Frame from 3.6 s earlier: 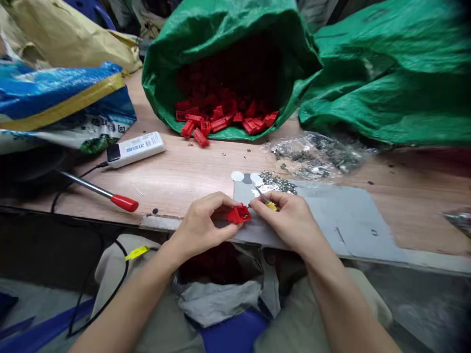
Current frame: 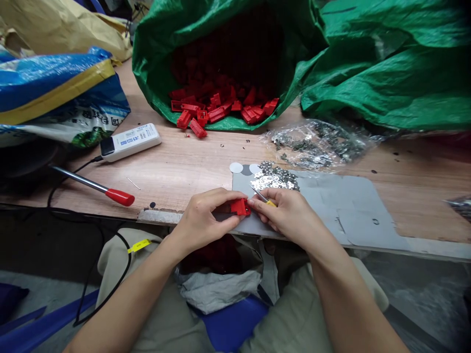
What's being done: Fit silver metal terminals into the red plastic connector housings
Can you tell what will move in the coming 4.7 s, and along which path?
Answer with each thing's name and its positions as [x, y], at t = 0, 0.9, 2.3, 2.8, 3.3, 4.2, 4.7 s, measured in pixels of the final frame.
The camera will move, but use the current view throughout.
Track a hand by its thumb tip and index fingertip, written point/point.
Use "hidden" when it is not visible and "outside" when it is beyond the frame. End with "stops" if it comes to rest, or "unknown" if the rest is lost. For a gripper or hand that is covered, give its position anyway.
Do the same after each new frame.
red plastic connector housing: [240, 208] [241, 208] [246, 207] [247, 208] [245, 208] [242, 199] [225, 191]
small yellow-handled screwdriver: [267, 201] [268, 203] [277, 218] [272, 217] [273, 217] [266, 201] [244, 199]
left hand: [235, 214]/[247, 198] [235, 214]/[248, 198] [244, 214]/[255, 195] [244, 213]/[255, 198] [242, 214]/[251, 198] [240, 206]/[238, 180] [220, 182]/[232, 193]
right hand: [249, 199]/[255, 210] [253, 203]/[260, 213] [269, 216]/[258, 215] [268, 217]/[261, 222] [269, 216]/[268, 224] [270, 205]/[259, 200] [245, 200]/[230, 177]

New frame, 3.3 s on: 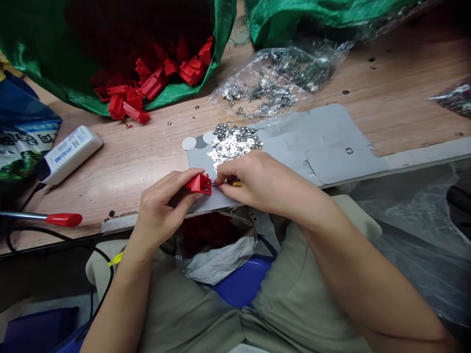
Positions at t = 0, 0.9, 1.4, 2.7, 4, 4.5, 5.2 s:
red plastic connector housing: [199, 184] [186, 177] [158, 175] hidden hidden hidden hidden
red plastic connector housing: hidden hidden hidden [171, 64] [158, 170] [163, 174] [167, 174]
small yellow-handled screwdriver: [233, 183] [216, 169] [179, 177] [187, 30] [255, 84] [198, 159] [201, 150]
left hand: [199, 192]/[203, 171] [188, 184]/[174, 157] [145, 168]/[171, 174] [189, 204]/[189, 179] [166, 174]/[164, 159] [172, 178]/[165, 165] [174, 180]/[164, 167]
right hand: [229, 183]/[228, 192] [220, 172]/[210, 170] [182, 178]/[154, 158] [165, 49]/[185, 67] [235, 99]/[240, 93] [170, 158]/[183, 158] [177, 156]/[186, 158]

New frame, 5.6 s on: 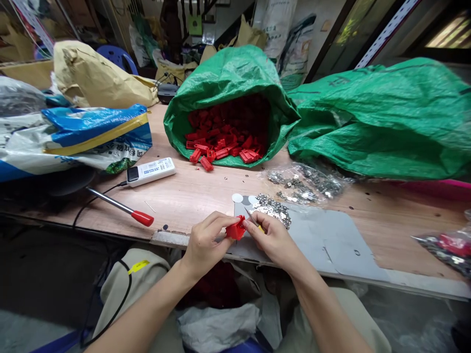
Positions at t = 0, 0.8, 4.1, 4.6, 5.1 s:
small yellow-handled screwdriver: [256, 223] [286, 215] hidden [254, 227] [258, 234]
left hand: [235, 229]/[242, 221] [243, 241]/[244, 229] [247, 240]/[248, 224] [243, 241]/[244, 230] [241, 241]/[245, 232]
right hand: [242, 218]/[254, 231] [266, 212]/[264, 214] unknown

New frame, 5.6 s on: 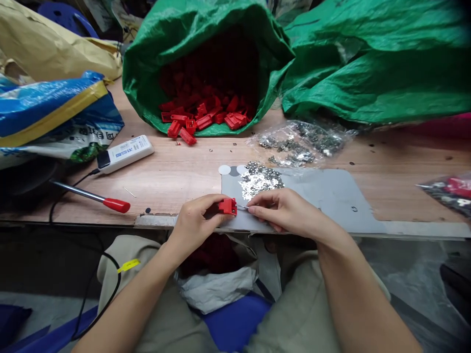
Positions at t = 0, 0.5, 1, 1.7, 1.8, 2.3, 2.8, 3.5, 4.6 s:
red plastic connector housing: [228, 206] [229, 207] [229, 207] [230, 207] [230, 207] [228, 207] [229, 208] [231, 207] [187, 189]
left hand: [230, 213]/[232, 201] [230, 214]/[232, 201] [232, 213]/[233, 202] [232, 214]/[233, 201] [232, 213]/[234, 201] [231, 214]/[233, 201] [230, 214]/[234, 202] [232, 213]/[235, 203] [181, 181]/[190, 194]
right hand: [246, 208]/[247, 213] [247, 209]/[248, 217] [248, 210]/[249, 218] [248, 210]/[248, 217] [247, 210]/[248, 218] [247, 211]/[244, 219] [245, 210]/[244, 219] [247, 211]/[244, 218] [205, 193]/[196, 182]

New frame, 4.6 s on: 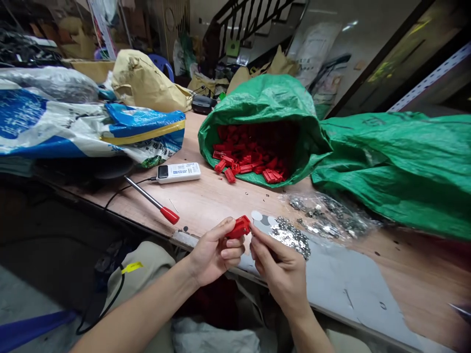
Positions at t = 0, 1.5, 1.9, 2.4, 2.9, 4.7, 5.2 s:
red plastic connector housing: hidden [252, 242] [248, 234] [253, 241] [254, 243] [247, 233] [248, 236]
small yellow-handled screwdriver: hidden [302, 204] [308, 215] [287, 245] [291, 252] outside [285, 246]
left hand: [237, 219]/[238, 232] [260, 251]/[255, 238] [257, 247]/[253, 231] [262, 252]/[258, 237] [262, 253]/[260, 240] [257, 244]/[252, 230] [261, 246]/[252, 232]
right hand: [254, 238]/[246, 224] [301, 209]/[301, 213] [303, 217]/[303, 219] [268, 242]/[272, 237] [271, 250]/[275, 246] [263, 346]/[274, 339] [275, 244]/[272, 245]

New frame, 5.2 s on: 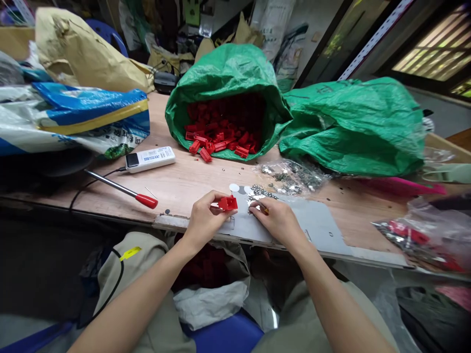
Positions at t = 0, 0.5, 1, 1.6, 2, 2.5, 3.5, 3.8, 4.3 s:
red plastic connector housing: [227, 204] [236, 211] [238, 213] [235, 207] [234, 211] [233, 207] [232, 210] [236, 214] [234, 215]
small yellow-handled screwdriver: [261, 207] [263, 205] [265, 206] [257, 201] [249, 201] [262, 208] [261, 202] [257, 205] [255, 207]
left hand: [238, 210]/[230, 201] [242, 216]/[241, 206] [243, 218]/[245, 208] [243, 214]/[235, 202] [237, 213]/[236, 203] [242, 217]/[234, 205] [240, 217]/[237, 205] [239, 217]/[244, 210] [239, 222]/[241, 211]
right hand: [252, 207]/[250, 209] [245, 207]/[245, 203] [248, 209]/[247, 203] [250, 202]/[245, 213] [242, 203]/[241, 213] [250, 204]/[246, 209] [248, 205]/[245, 207] [243, 209]/[242, 203] [240, 210]/[241, 205]

